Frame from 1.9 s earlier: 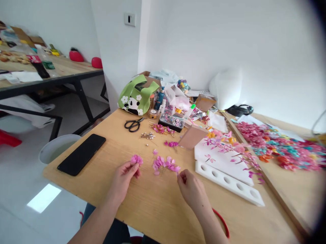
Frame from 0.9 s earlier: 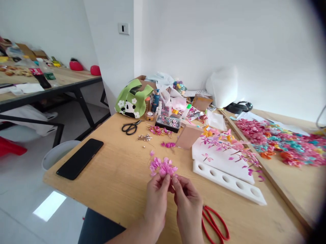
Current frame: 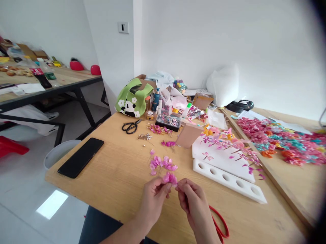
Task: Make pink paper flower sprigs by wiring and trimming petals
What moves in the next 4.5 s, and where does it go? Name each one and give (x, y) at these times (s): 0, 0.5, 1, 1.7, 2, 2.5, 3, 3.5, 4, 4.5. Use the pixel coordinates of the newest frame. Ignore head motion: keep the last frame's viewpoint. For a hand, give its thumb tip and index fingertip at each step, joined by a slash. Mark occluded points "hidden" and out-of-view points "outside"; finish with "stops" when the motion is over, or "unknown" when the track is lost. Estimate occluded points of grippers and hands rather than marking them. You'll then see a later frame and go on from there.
pink flower sprig on wire: (170, 179) (148, 169) (128, 162) (128, 161) (128, 162) (129, 162) (129, 162) (129, 162) (129, 162) hidden
pile of light pink petals: (162, 163) (162, 163) (162, 163) (162, 163) (162, 163) (164, 161) (160, 163) (169, 162) stops
single pink petal: (152, 152) (152, 152) (157, 153) (165, 154) hidden hidden hidden hidden hidden hidden
left hand: (172, 181)/(171, 190) (150, 172)/(149, 180) (131, 164)/(132, 168) (131, 165)/(131, 169) (131, 164)/(132, 169) (131, 165)/(132, 170) (131, 165)/(131, 171) (131, 164)/(131, 171) (132, 164)/(133, 170) (148, 181)/(143, 189)
right hand: (178, 183)/(178, 191) (165, 181)/(162, 177) (155, 152)/(152, 155) (162, 155)/(164, 158) (166, 151)/(162, 152) (148, 175)/(142, 168) (159, 161)/(158, 156) (168, 149)/(171, 146) (162, 144)/(165, 145) (136, 169)/(146, 178)

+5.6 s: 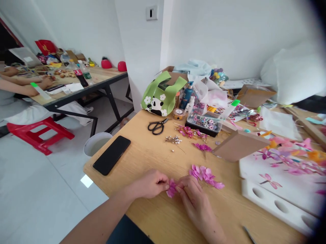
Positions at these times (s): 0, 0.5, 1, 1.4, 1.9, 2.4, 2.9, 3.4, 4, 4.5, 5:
pink flower sprig on wire: (172, 188) (171, 189) (171, 189) (168, 181) (165, 177) (165, 174) stops
small pink petal piece: hidden hidden hidden (188, 184) (193, 185) (191, 187) (181, 192) (181, 198) (177, 203) (171, 217) (171, 215)
left hand: (169, 187)/(166, 195) (170, 187)/(167, 193) (171, 190)/(170, 195) (170, 184)/(168, 189) (165, 178)/(166, 180) (160, 182)/(163, 175) (181, 190)/(180, 196) (183, 197)/(179, 201) (179, 203)/(175, 209) (174, 219)/(169, 222) (172, 215)/(167, 220)
right hand: (181, 187)/(179, 193) (178, 183)/(177, 187) (180, 187)/(179, 192) (188, 183)/(187, 186) (197, 180)/(193, 182) (193, 186)/(190, 188) (183, 189)/(183, 195) (182, 196)/(186, 205) (178, 198)/(183, 210) (170, 212)/(180, 226) (174, 202)/(176, 217)

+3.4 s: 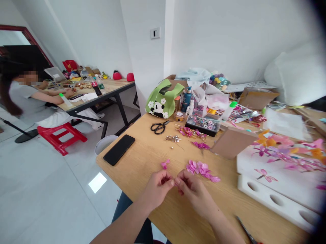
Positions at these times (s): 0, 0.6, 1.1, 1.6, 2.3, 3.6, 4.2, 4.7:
red-handled scissors: (248, 234) (248, 234) (248, 234) (248, 234) (248, 234) outside outside outside
small pink petal piece: (174, 182) (170, 186) (165, 195) (165, 193) (168, 196) hidden hidden hidden
left hand: (176, 180)/(173, 185) (173, 185)/(169, 191) (167, 196)/(164, 201) (165, 192)/(161, 198) (170, 189)/(170, 190) outside outside outside
right hand: (174, 177)/(178, 187) (171, 181)/(176, 191) (164, 191)/(172, 203) (167, 182)/(170, 197) (168, 184)/(170, 190) outside outside outside

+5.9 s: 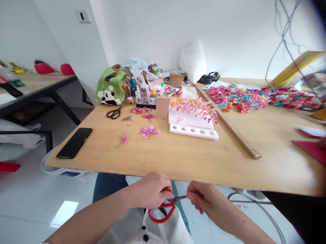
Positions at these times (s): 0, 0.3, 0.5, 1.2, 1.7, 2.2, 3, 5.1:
red-handled scissors: (166, 209) (172, 205) (177, 210) (176, 212) (179, 219) (180, 214) (177, 220) hidden
left hand: (173, 196)/(170, 200) (173, 187)/(170, 193) (179, 193)/(175, 198) (179, 197)/(177, 203) (183, 204)/(179, 209) (181, 197)/(177, 201) (180, 203)/(177, 208) unknown
right hand: (194, 193)/(197, 201) (206, 207)/(215, 219) (198, 204)/(197, 193) (193, 201)/(194, 208) (199, 209)/(200, 214) (208, 205)/(202, 201) (196, 209)/(191, 210) unknown

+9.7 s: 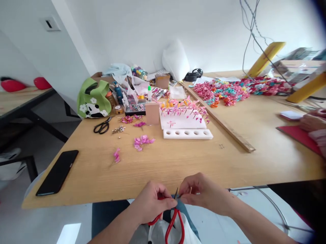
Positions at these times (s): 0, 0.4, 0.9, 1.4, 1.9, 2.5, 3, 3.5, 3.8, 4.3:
red-handled scissors: (171, 220) (178, 231) (170, 233) (171, 231) (172, 233) (152, 236) (154, 220) (162, 222) (158, 221) (139, 197)
left hand: (177, 202)/(170, 204) (185, 219)/(178, 220) (177, 221)/(165, 222) (177, 216)/(161, 218) (181, 210)/(171, 212) (168, 232)/(163, 232) (161, 198)/(154, 207) (171, 204)/(163, 211) (168, 203)/(160, 211) (141, 178)/(140, 186)
right hand: (182, 200)/(182, 198) (196, 214)/(192, 214) (185, 197)/(183, 180) (224, 188)/(232, 175) (203, 205)/(196, 186) (175, 215)/(168, 220) (163, 169)/(167, 173) (172, 194)/(172, 200) (175, 182)/(172, 187) (153, 186)/(150, 200)

